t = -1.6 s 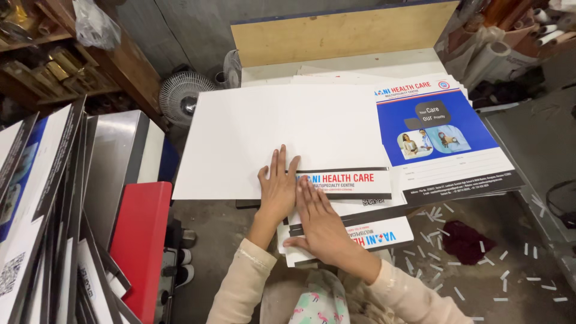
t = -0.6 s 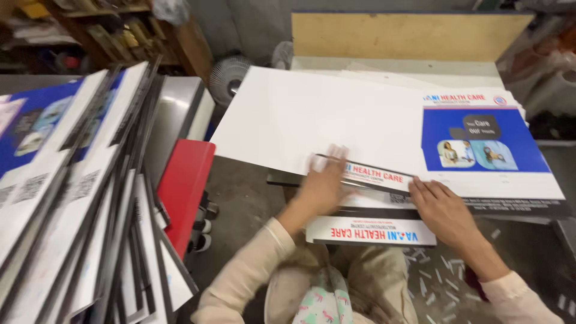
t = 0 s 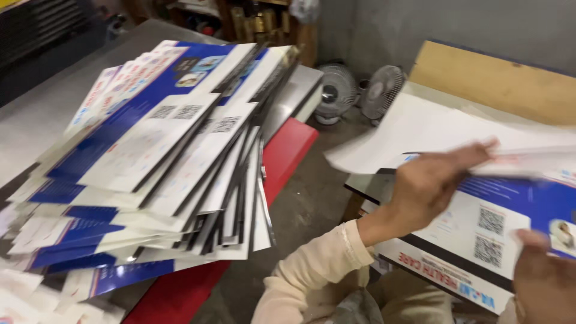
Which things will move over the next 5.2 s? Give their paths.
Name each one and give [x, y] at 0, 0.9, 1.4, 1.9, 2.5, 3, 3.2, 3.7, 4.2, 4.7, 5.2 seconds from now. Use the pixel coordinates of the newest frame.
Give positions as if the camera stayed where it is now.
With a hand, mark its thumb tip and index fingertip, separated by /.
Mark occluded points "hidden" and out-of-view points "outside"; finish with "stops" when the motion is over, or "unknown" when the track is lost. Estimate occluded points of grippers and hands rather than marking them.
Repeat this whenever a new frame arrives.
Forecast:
blue and white printed paper folder: [459, 147] [92, 127] [316, 85] stops
blue and white printed paper folder: [500, 221] [500, 221] [500, 221] [500, 221] outside [471, 170] [455, 175] [433, 175] [488, 173] outside outside
left hand: [470, 177]/[480, 159] [285, 227]/[281, 200] [320, 229]/[312, 203] [388, 233]/[381, 211] [541, 244]/outside [447, 250]/[455, 246] [464, 241]/[450, 232] [448, 217]/[449, 191] [434, 207]/[448, 199] [446, 178]/[467, 160] [446, 240]/[447, 229]

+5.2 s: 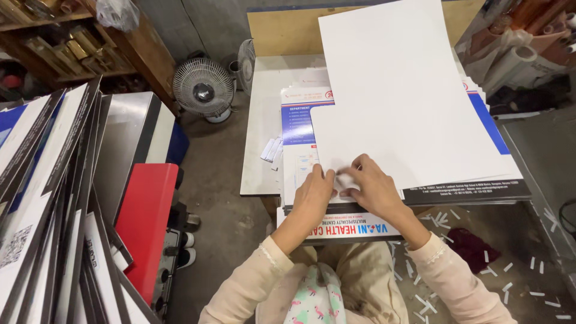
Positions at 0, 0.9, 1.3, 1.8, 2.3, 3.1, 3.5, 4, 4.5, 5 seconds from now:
blue and white printed paper folder: [396, 103] [406, 122] [400, 122] [399, 121] [401, 122] [396, 133] [275, 154] [286, 137] [285, 141] [276, 143]
left hand: [334, 192]/[330, 181] [335, 195]/[340, 186] [334, 196]/[339, 188] [335, 197]/[337, 189] [333, 197]/[338, 188] [369, 220]/[365, 219] [324, 215]/[314, 194] [314, 174]/[300, 152] [310, 179]/[301, 157] [343, 202]/[334, 167]
right hand: [344, 193]/[344, 177] [345, 195]/[350, 173] [340, 192]/[343, 161] [339, 191]/[341, 163] [338, 192]/[341, 166] [389, 226]/[390, 218] [403, 218]/[407, 212] [394, 180]/[401, 183] [334, 219]/[357, 172] [357, 207]/[378, 164]

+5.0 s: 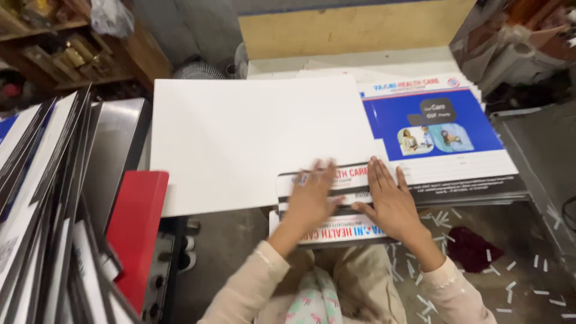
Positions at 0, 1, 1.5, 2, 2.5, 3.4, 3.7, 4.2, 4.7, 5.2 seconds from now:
blue and white printed paper folder: [268, 144] [255, 90] outside outside stops
blue and white printed paper folder: [432, 140] [432, 140] [432, 140] [432, 140] [432, 140] [432, 140] [387, 131] [351, 89] [293, 132] [281, 138]
left hand: [340, 201]/[330, 166] [234, 160]/[256, 149] [169, 298]/[200, 253] [214, 281]/[237, 257] [274, 272]/[288, 252] [348, 278]/[356, 259] [357, 255]/[329, 213] [342, 180]/[366, 158] [331, 173]/[316, 155] [311, 176]/[295, 148]
right hand: [354, 206]/[374, 162] [273, 212]/[279, 161] outside [28, 207]/outside [287, 230]/[269, 187] [324, 244]/[312, 214] [336, 181]/[334, 176] [428, 199]/[412, 197] [359, 171]/[360, 158] [390, 159]/[399, 131]

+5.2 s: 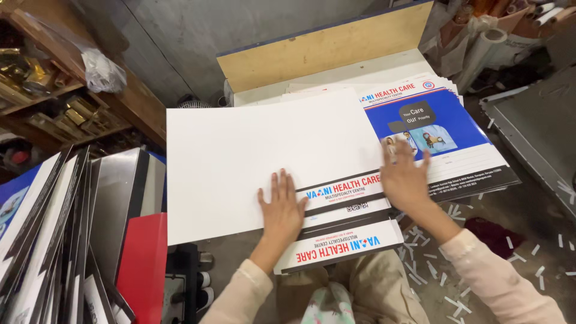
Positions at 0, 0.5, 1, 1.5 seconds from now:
blue and white printed paper folder: [275, 167] [351, 149] [359, 121] [365, 120]
left hand: [309, 198]/[290, 175] [288, 163]/[295, 161] [288, 188]/[279, 172] [317, 219]/[312, 208]
right hand: [381, 169]/[384, 142] [425, 225]/[413, 217] [340, 220]/[326, 215] [327, 217]/[327, 209]

